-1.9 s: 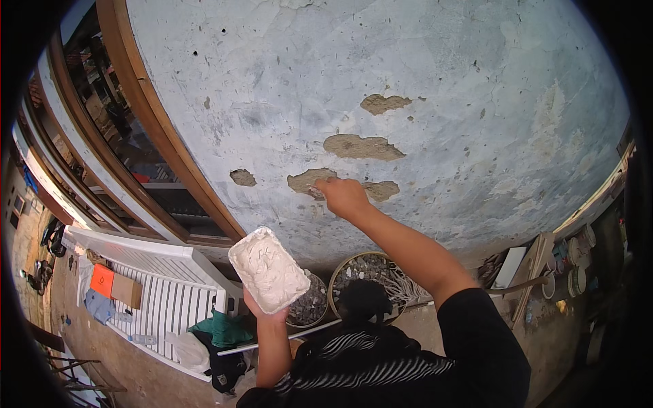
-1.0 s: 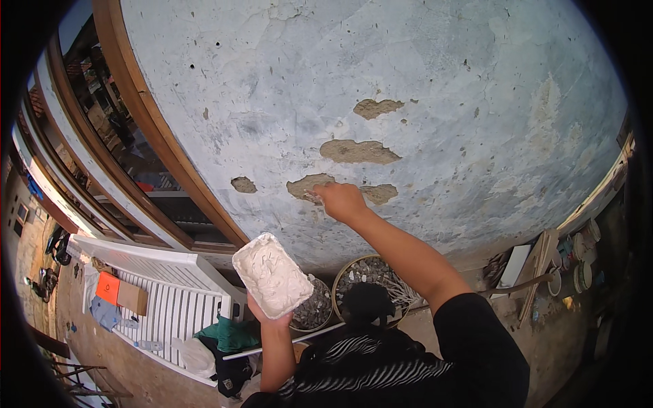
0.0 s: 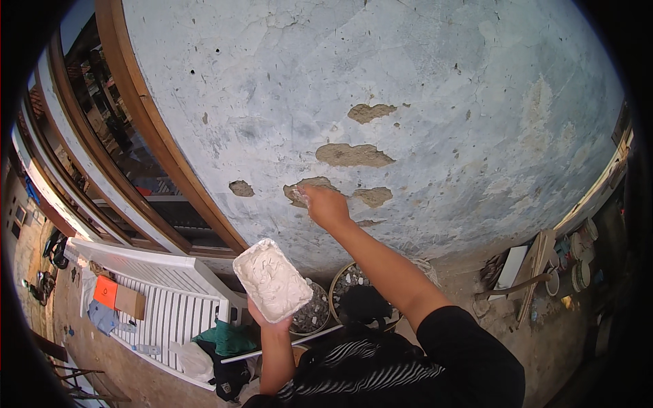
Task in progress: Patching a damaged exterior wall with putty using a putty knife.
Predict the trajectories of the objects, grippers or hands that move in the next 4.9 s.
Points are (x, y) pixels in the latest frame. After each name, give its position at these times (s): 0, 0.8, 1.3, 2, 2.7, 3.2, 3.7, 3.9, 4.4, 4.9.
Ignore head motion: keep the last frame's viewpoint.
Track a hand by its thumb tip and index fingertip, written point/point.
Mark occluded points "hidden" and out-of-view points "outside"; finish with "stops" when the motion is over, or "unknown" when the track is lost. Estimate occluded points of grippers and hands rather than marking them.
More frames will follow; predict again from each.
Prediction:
white plastic tub of putty: (272, 279) (273, 280) (271, 283) (263, 284) (261, 293) (281, 294) (333, 283) (365, 279) (388, 277) (399, 276)
red putty knife: (301, 196) (308, 198) (311, 195) (318, 205) (314, 190) (336, 217) (417, 235) (431, 235) (435, 247) (412, 257)
left hand: (250, 284)/(262, 262) (250, 283)/(264, 262) (248, 286)/(261, 264) (239, 287)/(255, 267) (237, 297)/(250, 275) (257, 300)/(269, 276) (303, 286)/(323, 263) (336, 278)/(357, 259) (362, 277)/(379, 258) (375, 275)/(389, 258)
right hand: (309, 198)/(307, 193) (316, 201)/(316, 196) (316, 197)/(316, 191) (330, 204)/(329, 200) (323, 196)/(321, 194) (343, 219)/(342, 212) (426, 237)/(423, 230) (442, 239)/(438, 229) (444, 248)/(440, 238) (423, 261)/(424, 251)

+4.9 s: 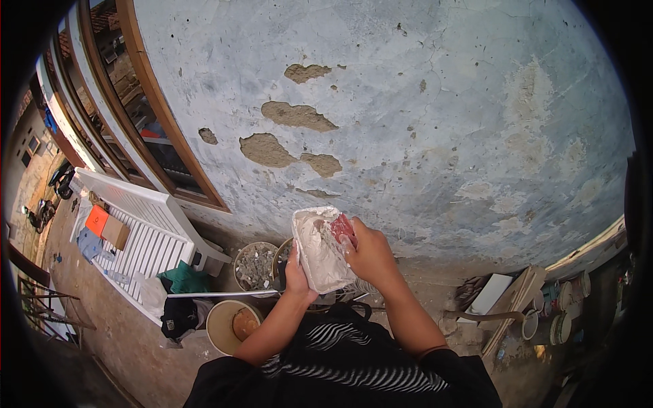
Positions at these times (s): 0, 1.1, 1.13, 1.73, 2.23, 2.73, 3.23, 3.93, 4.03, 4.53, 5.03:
white plastic tub of putty: (322, 250) (300, 243) (299, 241) (279, 222) (262, 224) (257, 219) (253, 213) stops
red putty knife: (335, 232) (315, 219) (316, 216) (284, 209) (276, 206) (318, 153) (303, 86) (300, 98) (299, 100) (313, 88) (309, 89)
left hand: (294, 239)/(318, 228) (274, 234)/(297, 229) (272, 232)/(296, 227) (259, 213)/(279, 209) (243, 211)/(267, 210) unknown
right hand: (346, 240)/(350, 230) (322, 219)/(319, 213) (323, 216)/(321, 210) (285, 212)/(286, 203) (283, 210)/(282, 203) (318, 166)/(322, 154) (307, 107)/(303, 101) (296, 124)/(290, 104) (294, 127)/(288, 107) (314, 116)/(317, 103) (307, 112)/(302, 99)

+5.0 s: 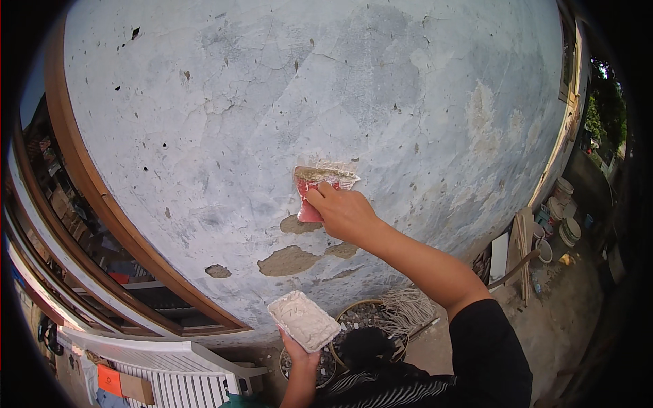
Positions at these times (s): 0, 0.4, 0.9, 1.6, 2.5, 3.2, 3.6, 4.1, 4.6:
white plastic tub of putty: (304, 321) (304, 321) (304, 320) (299, 321) (297, 323) (298, 326) (298, 328) (302, 312) (317, 291)
red putty knife: (319, 189) (317, 205) (329, 172) (294, 212) (390, 166) (307, 195) (345, 175) (294, 227) (343, 236)
right hand: (327, 212)/(319, 201) (330, 231)/(320, 217) (335, 201)/(334, 186) (303, 227)/(306, 219) (394, 178)/(402, 179) (313, 220)/(320, 214) (344, 198)/(352, 192) (300, 244)/(304, 232) (352, 242)/(349, 235)

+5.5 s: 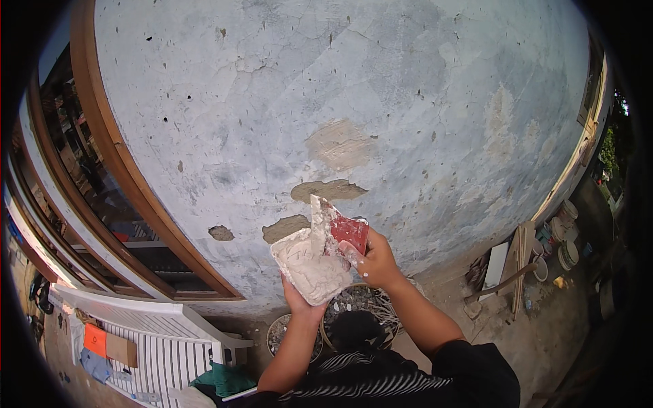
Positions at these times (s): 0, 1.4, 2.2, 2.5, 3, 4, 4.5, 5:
white plastic tub of putty: (311, 267) hidden (288, 283) (289, 282) (290, 282) (303, 277) (303, 280) (312, 267)
red putty knife: (337, 228) (314, 153) (329, 151) (326, 165) (336, 179) (342, 165) (384, 147) (330, 260)
right hand: (346, 240)/(344, 229) (313, 184)/(316, 172) (342, 174)/(340, 165) (335, 188)/(332, 181) (345, 196)/(347, 190) (345, 177)/(346, 172) (391, 160)/(392, 156) (347, 275)/(347, 266)

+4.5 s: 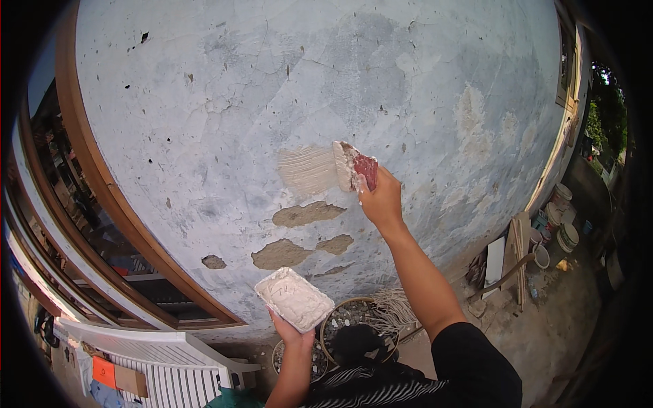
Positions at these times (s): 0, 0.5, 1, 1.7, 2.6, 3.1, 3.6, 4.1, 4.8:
white plastic tub of putty: (294, 300) (301, 287) (296, 290) (304, 294) (297, 297) (300, 302) (300, 311) (289, 297) (281, 293)
red putty knife: (354, 166) (313, 279) (303, 294) (303, 284) (325, 272) (327, 266) (340, 244) (316, 272) (322, 224)
left hand: (267, 303)/(282, 285) (273, 291)/(293, 273) (271, 292)/(291, 275) (288, 289)/(296, 280) (270, 304)/(287, 278) (274, 309)/(294, 285) (274, 318)/(293, 294) (262, 300)/(278, 279) (255, 295)/(270, 276)
right hand: (362, 178)/(362, 173) (331, 291)/(329, 283) (320, 305)/(317, 296) (310, 292)/(306, 288) (336, 271)/(328, 273) (337, 265)/(330, 269) (354, 240)/(348, 245) (335, 282)/(326, 267) (340, 243)/(325, 230)

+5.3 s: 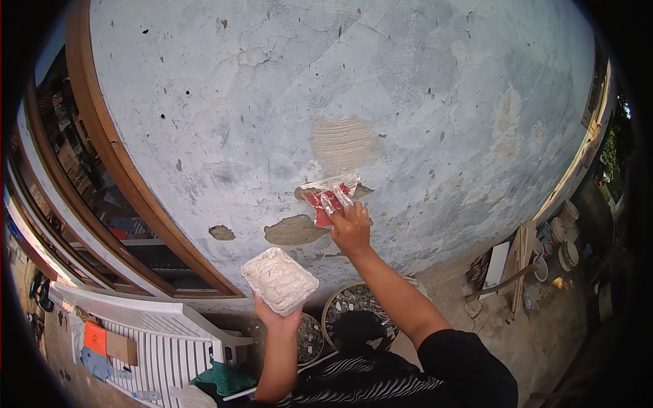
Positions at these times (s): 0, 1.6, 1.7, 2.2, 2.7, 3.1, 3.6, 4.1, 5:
white plastic tub of putty: (280, 282) (271, 290) (267, 292) (269, 288) (270, 291) (285, 287) (278, 287) (277, 290) (274, 294)
red putty knife: (331, 198) (357, 193) (356, 191) (372, 193) (403, 210) (411, 175) (347, 137) (340, 193) (353, 200)
left hand: (256, 284)/(270, 264) (246, 293)/(260, 273) (244, 294)/(257, 274) (246, 291)/(259, 271) (246, 293)/(261, 274) (261, 288)/(276, 270) (255, 289)/(269, 269) unknown
right hand: (340, 221)/(328, 205) (361, 199)/(360, 197) (361, 193)/(363, 192) (376, 196)/(379, 196) (407, 216)/(408, 213) (425, 185)/(424, 180) (366, 158)/(359, 150) (359, 212)/(353, 206) (358, 223)/(352, 202)

